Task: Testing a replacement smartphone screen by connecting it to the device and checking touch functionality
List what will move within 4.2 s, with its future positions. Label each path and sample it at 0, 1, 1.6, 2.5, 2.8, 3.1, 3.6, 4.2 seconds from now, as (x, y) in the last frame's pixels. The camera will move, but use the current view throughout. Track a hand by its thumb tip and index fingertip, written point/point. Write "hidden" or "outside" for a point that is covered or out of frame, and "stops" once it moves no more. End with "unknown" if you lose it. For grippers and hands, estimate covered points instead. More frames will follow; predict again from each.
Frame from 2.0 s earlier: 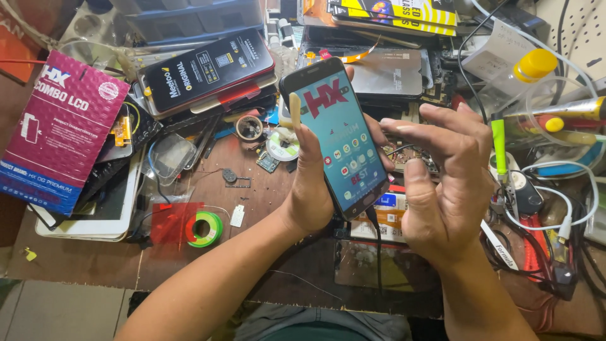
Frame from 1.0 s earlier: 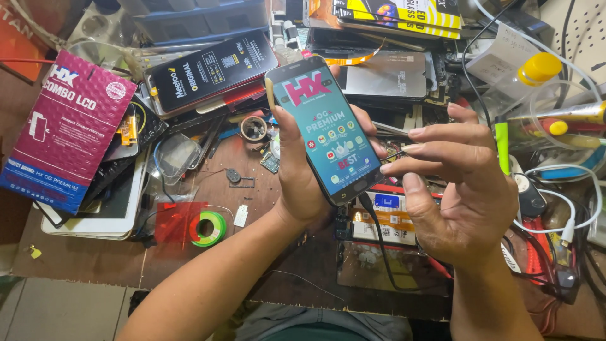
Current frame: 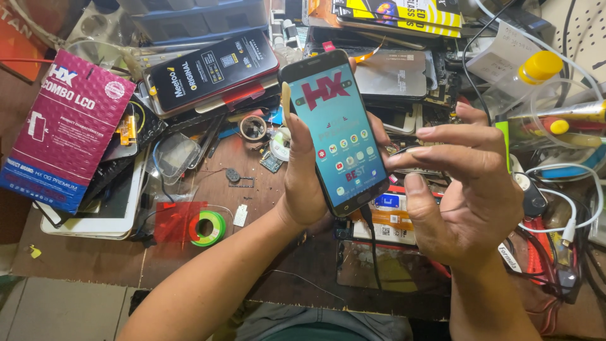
black smartphone with HX-printed screen film: (334, 133) (351, 137) (351, 129) stops
left hand: (286, 122)/(382, 138) (293, 114)/(399, 109) (300, 103)/(398, 116) (300, 107)/(399, 121) (299, 103)/(398, 113) (301, 105)/(395, 113) (302, 105)/(395, 120) (301, 104)/(393, 122)
right hand: (415, 172)/(425, 157) (369, 219)/(416, 116) (366, 206)/(410, 109) (391, 193)/(426, 121) (387, 195)/(420, 119) (385, 192)/(422, 118) (384, 189)/(418, 122) (387, 183)/(416, 119)

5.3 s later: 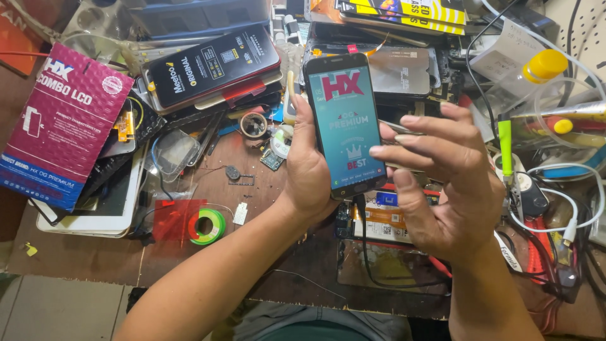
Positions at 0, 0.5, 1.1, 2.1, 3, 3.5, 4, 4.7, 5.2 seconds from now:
black smartphone with HX-printed screen film: (345, 126) (373, 146) (365, 140) (376, 148) (377, 150) (361, 140) (376, 151) (344, 129) (340, 130)
left hand: (293, 97)/(387, 129) (317, 111)/(413, 139) (303, 103)/(392, 116) (310, 107)/(413, 130) (312, 110)/(419, 145) (294, 106)/(390, 116) (315, 114)/(415, 152) (294, 109)/(385, 103) (297, 118)/(373, 100)
right hand: (401, 170)/(410, 146) (435, 166)/(440, 113) (412, 197)/(388, 157) (441, 199)/(397, 137) (448, 193)/(414, 122) (426, 218)/(393, 160) (451, 182)/(432, 111) (387, 183)/(431, 122) (345, 214)/(388, 124)

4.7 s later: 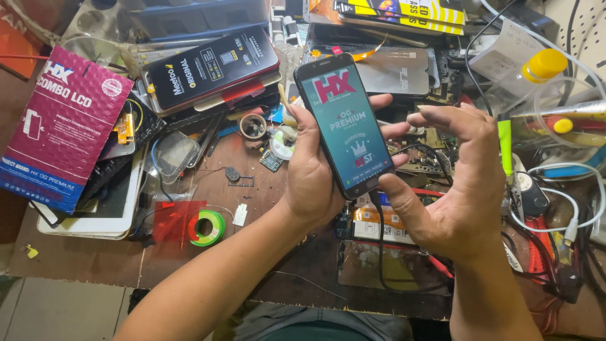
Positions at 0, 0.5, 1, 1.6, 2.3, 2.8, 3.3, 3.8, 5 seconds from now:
black smartphone with HX-printed screen film: (343, 126) (339, 126) (344, 128) (327, 134) (321, 136) (325, 139) (329, 141) (320, 137) (318, 136)
left hand: (293, 106)/(384, 99) (296, 115)/(371, 97) (267, 107)/(361, 91) (227, 114)/(332, 69) (221, 113)/(325, 74) (230, 109)/(334, 77) (234, 110)/(340, 80) (221, 114)/(321, 76) (230, 115)/(319, 77)
right hand: (385, 178)/(429, 117) (344, 210)/(386, 121) (365, 192)/(402, 116) (342, 208)/(387, 127) (334, 221)/(380, 130) (348, 240)/(368, 149) (351, 239)/(385, 138) (343, 213)/(390, 122) (341, 200)/(372, 131)

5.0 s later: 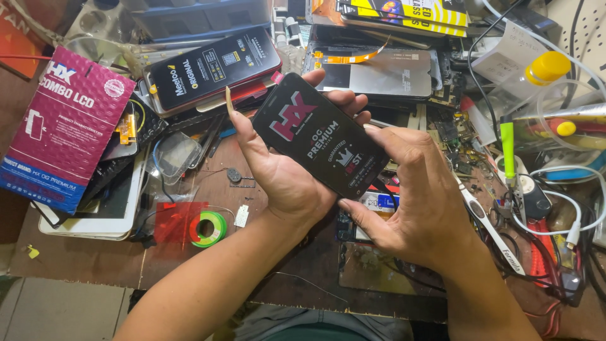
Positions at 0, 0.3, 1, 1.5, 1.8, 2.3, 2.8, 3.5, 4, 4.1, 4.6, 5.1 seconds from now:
black smartphone with HX-printed screen film: (320, 137) (319, 138) (322, 138) (331, 139) (332, 137) (330, 137) (327, 137) (326, 139) (347, 157) (348, 159) (335, 148) (350, 160)
left hand: (232, 115)/(322, 78) (231, 116)/(318, 79) (229, 111)/(320, 77) (246, 105)/(338, 79) (248, 102)/(343, 74) (248, 98)/(321, 53) (246, 101)/(319, 58) (247, 102)/(323, 58) (281, 105)/(364, 80) (282, 105)/(365, 81) (264, 100)/(342, 66) (282, 104)/(375, 82)
right hand: (343, 201)/(375, 132) (341, 203)/(375, 134) (341, 213)/(382, 131) (351, 209)/(390, 135) (350, 208)/(388, 136) (345, 209)/(382, 138) (347, 207)/(381, 136) (382, 169)/(402, 129) (347, 207)/(362, 134) (352, 204)/(378, 136) (371, 194)/(380, 163) (365, 205)/(387, 129)

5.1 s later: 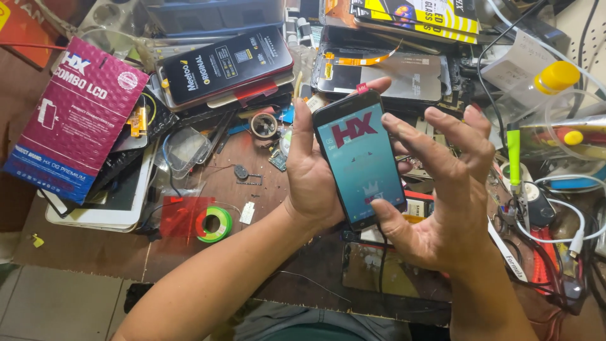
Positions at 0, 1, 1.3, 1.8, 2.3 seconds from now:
black smartphone with HX-printed screen film: (360, 159) (341, 144) (335, 140) (342, 136) (367, 159)
left hand: (295, 101)/(387, 83) (266, 98)/(344, 67) (261, 102)/(308, 66) (271, 115)/(315, 66) (230, 100)/(322, 45)
right hand: (375, 204)/(399, 130) (378, 178)/(404, 130) (352, 214)/(382, 129) (359, 206)/(387, 127) (385, 233)/(419, 147)

